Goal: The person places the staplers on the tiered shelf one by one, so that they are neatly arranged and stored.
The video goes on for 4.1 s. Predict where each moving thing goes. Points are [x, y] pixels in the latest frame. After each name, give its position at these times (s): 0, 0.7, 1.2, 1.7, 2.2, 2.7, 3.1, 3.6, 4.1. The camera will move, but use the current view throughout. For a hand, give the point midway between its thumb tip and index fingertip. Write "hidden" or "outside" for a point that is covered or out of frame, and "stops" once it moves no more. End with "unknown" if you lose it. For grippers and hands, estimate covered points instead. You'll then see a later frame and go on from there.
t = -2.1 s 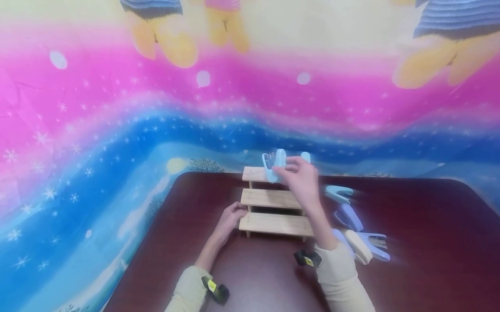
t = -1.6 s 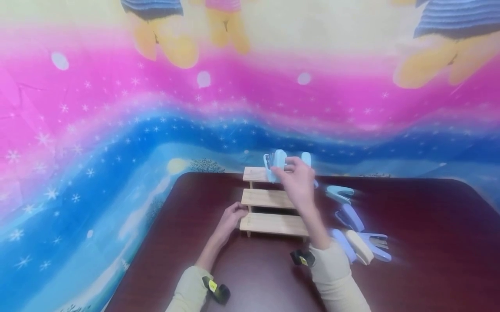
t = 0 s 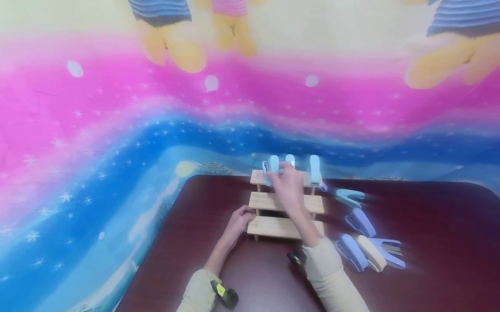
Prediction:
purple stapler: [361, 223] [361, 223] [361, 223] [361, 223] [361, 223] [361, 223] [357, 220] [356, 220] [353, 209]
right hand: [273, 169] [267, 171] [268, 170] [305, 165] [353, 180] [359, 215] [359, 223] [361, 222] [353, 203]

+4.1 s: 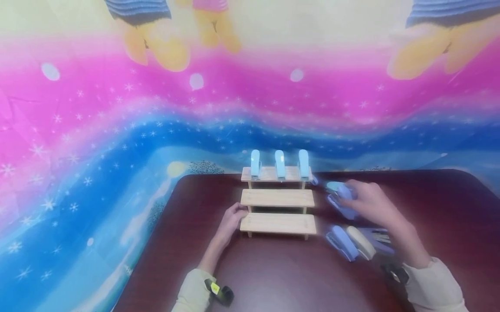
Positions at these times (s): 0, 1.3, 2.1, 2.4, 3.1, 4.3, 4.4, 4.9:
purple stapler: [342, 201] [312, 195] stops
right hand: [343, 195] [314, 187] [338, 174] [344, 178] [346, 190] [342, 183] stops

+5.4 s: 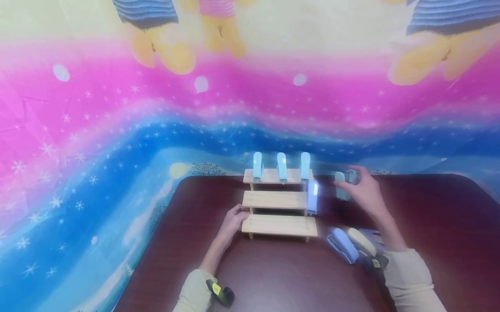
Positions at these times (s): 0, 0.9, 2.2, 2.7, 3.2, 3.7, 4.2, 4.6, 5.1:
mint blue stapler: [345, 184] [341, 192] [295, 197] [292, 200] [289, 198] stops
purple stapler: [343, 245] [343, 245] [343, 245] [343, 245] [343, 245] [343, 245] [343, 245] [343, 243] [338, 221]
right hand: [346, 173] [346, 179] [298, 187] [294, 194] [289, 190] [293, 180] [330, 209] [342, 238] [338, 221]

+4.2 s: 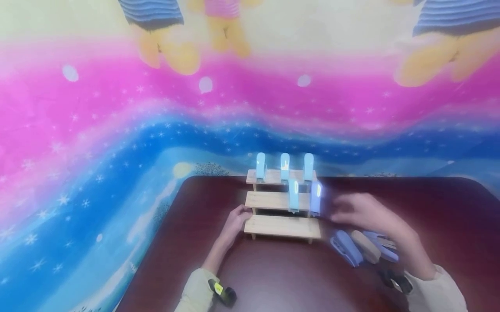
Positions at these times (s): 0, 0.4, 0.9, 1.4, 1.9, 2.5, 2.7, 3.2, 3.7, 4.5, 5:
purple stapler: [347, 248] [346, 246] [341, 223] [340, 210] [333, 186] [309, 178] [302, 179] [283, 184] [274, 192] [268, 199] [268, 200]
right hand: [333, 211] [346, 240] [342, 223] [346, 206] [341, 176] [318, 169] [311, 169] [291, 175] [279, 182] [270, 192] [269, 191]

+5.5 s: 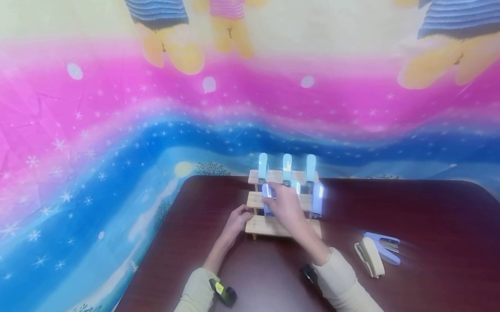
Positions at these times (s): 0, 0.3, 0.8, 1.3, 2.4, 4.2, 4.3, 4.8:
purple stapler: [384, 247] [384, 247] [384, 247] [384, 247] [384, 247] [390, 251] [390, 250] [394, 251]
right hand: [267, 191] [268, 191] [270, 191] [293, 178] [368, 206] [386, 251] [387, 250] [391, 237]

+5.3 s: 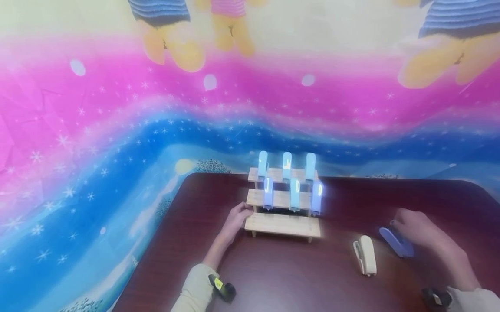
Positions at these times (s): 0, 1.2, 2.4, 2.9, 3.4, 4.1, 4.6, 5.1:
purple stapler: [397, 240] [382, 227] [349, 222] [328, 231] [312, 234] [307, 229] [305, 224] [305, 223]
right hand: [398, 224] [382, 220] [351, 217] [329, 229] [317, 232] [310, 228] [311, 225] [327, 197]

